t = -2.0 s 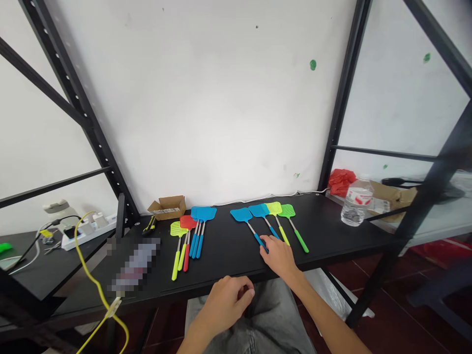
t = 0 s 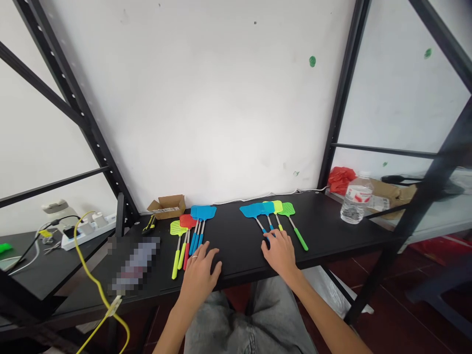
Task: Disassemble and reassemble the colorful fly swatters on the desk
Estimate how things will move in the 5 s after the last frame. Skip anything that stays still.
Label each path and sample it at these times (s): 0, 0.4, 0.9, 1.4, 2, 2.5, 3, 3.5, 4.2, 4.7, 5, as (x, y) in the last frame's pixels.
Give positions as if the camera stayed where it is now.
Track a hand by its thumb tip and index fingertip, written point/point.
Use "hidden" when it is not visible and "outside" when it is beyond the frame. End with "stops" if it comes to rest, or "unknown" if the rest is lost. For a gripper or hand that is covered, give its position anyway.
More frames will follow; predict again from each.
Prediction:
blue telescopic fly swatter: (204, 225) (208, 230) (210, 236) (255, 235) (260, 232) (247, 250) (245, 254) (240, 267) (243, 265) (250, 262) (256, 259)
left hand: (218, 262)/(219, 254) (213, 261)/(213, 257) (210, 261)/(213, 255) (227, 258)/(233, 246) (233, 259)/(240, 252) (244, 265)/(248, 268) (243, 264)/(243, 276) (242, 260)/(243, 276) (245, 266)/(241, 282) (248, 272)/(245, 289) (248, 274)/(245, 289)
right hand: (265, 240)/(264, 236) (264, 241)/(261, 237) (262, 241)/(259, 238) (261, 229)/(255, 230) (269, 223)/(265, 224) (245, 248)/(242, 255) (243, 256)/(244, 263) (244, 253)/(244, 259) (247, 248)/(250, 254) (263, 234)/(264, 241) (274, 225)/(274, 231)

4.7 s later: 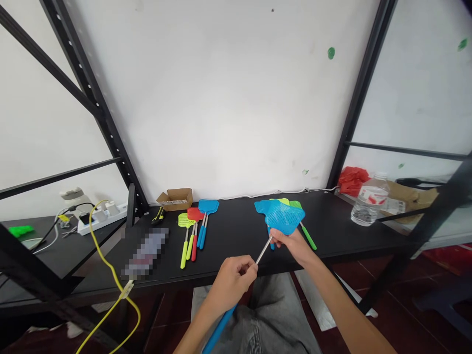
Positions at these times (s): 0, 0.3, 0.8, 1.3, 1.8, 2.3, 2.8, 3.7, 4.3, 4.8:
blue telescopic fly swatter: (260, 257) (265, 254) (262, 242) (262, 243) (258, 243) (259, 246) (264, 244) (262, 239) (261, 243) (260, 243)
left hand: (257, 266)/(254, 282) (257, 268)/(253, 283) (252, 260)/(249, 276) (253, 260)/(250, 277) (251, 260)/(248, 278) (249, 261)/(246, 276) (248, 263)/(243, 275) (247, 260)/(243, 274) stops
right hand: (272, 230)/(273, 237) (284, 222)/(283, 228) (287, 216)/(273, 221) (281, 220)/(268, 228) (256, 239)/(252, 250) (267, 228)/(262, 238) (283, 218)/(278, 226) (257, 238)/(251, 249) (257, 236)/(252, 249) (263, 230)/(258, 243)

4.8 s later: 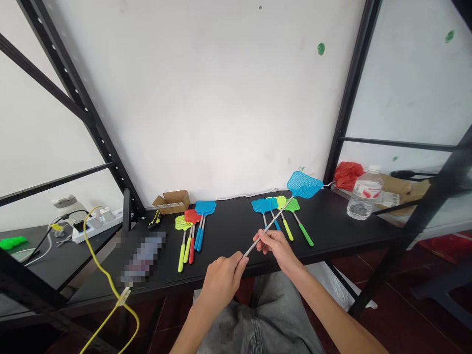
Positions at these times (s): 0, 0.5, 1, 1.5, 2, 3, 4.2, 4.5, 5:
blue telescopic fly swatter: (256, 243) (257, 242) (252, 243) (238, 245) (231, 245) (212, 237) (195, 240) (197, 242) (209, 249)
left hand: (243, 259)/(239, 272) (242, 260)/(236, 274) (225, 264)/(212, 281) (198, 269)/(187, 285) (187, 271)/(179, 284) (194, 233)/(198, 257) (179, 241)/(183, 250) (188, 243)/(192, 249) (201, 243)/(194, 262)
right hand: (259, 230)/(254, 243) (271, 220)/(265, 230) (292, 211)/(287, 217) (293, 210)/(289, 216) (295, 210)/(290, 214) (275, 218)/(265, 223) (284, 212)/(276, 214) (287, 211)/(280, 216) (313, 209)/(303, 213)

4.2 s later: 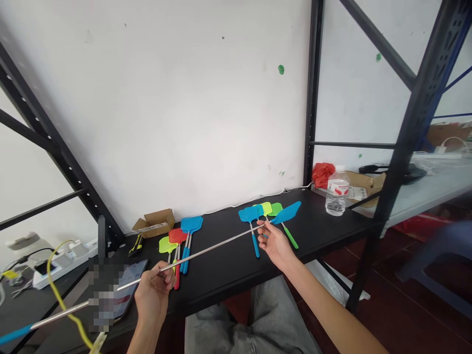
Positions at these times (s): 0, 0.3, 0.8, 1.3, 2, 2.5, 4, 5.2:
blue telescopic fly swatter: (177, 264) (179, 265) (193, 271) (195, 270) (198, 270) (204, 274) (223, 262) (224, 262)
left hand: (161, 268)/(165, 277) (170, 269)/(175, 274) (184, 266)/(178, 289) (181, 270)/(174, 290) (182, 268)/(176, 295) (198, 268)/(193, 293) (186, 266)/(185, 295) (187, 267)/(187, 296)
right hand: (265, 221)/(259, 223) (268, 219)/(263, 224) (293, 213)/(284, 219) (300, 212)/(289, 215) (310, 213)/(292, 215) (302, 214)/(285, 220) (308, 212)/(296, 218) (309, 214)/(298, 222)

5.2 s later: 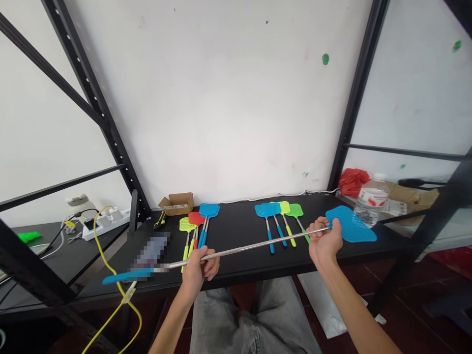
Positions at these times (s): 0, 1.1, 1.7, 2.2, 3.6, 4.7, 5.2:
blue telescopic fly swatter: (242, 249) (240, 250) (239, 251) (237, 252) (239, 264) (256, 241) (273, 238)
left hand: (208, 246)/(206, 271) (207, 246)/(205, 272) (207, 246)/(204, 272) (208, 248)/(206, 273) (231, 254)/(231, 281) (203, 241)/(204, 265) (197, 243)/(198, 266)
right hand: (336, 219)/(323, 224) (335, 218)/(320, 225) (333, 219)/(319, 226) (329, 220)/(315, 227) (302, 229)/(286, 241) (331, 214)/(313, 213) (351, 212)/(329, 210)

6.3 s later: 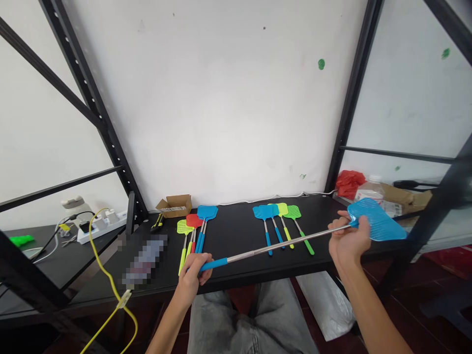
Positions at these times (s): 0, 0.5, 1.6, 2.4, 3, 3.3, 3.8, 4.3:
blue telescopic fly swatter: (291, 242) (290, 242) (289, 238) (280, 235) (273, 239) (263, 247) (250, 255) (257, 261)
left hand: (208, 252)/(201, 280) (206, 251)/(199, 277) (225, 254)/(214, 282) (243, 269)/(238, 283) (240, 268)/(243, 281) (246, 273)/(241, 289) (249, 272)/(245, 282) (258, 285)/(256, 297)
right hand: (363, 218)/(341, 215) (363, 217)/(343, 217) (333, 212)/(314, 214) (310, 210)/(299, 209) (304, 212)/(298, 220) (283, 222)/(275, 227) (250, 247)/(245, 252) (256, 239)/(248, 247)

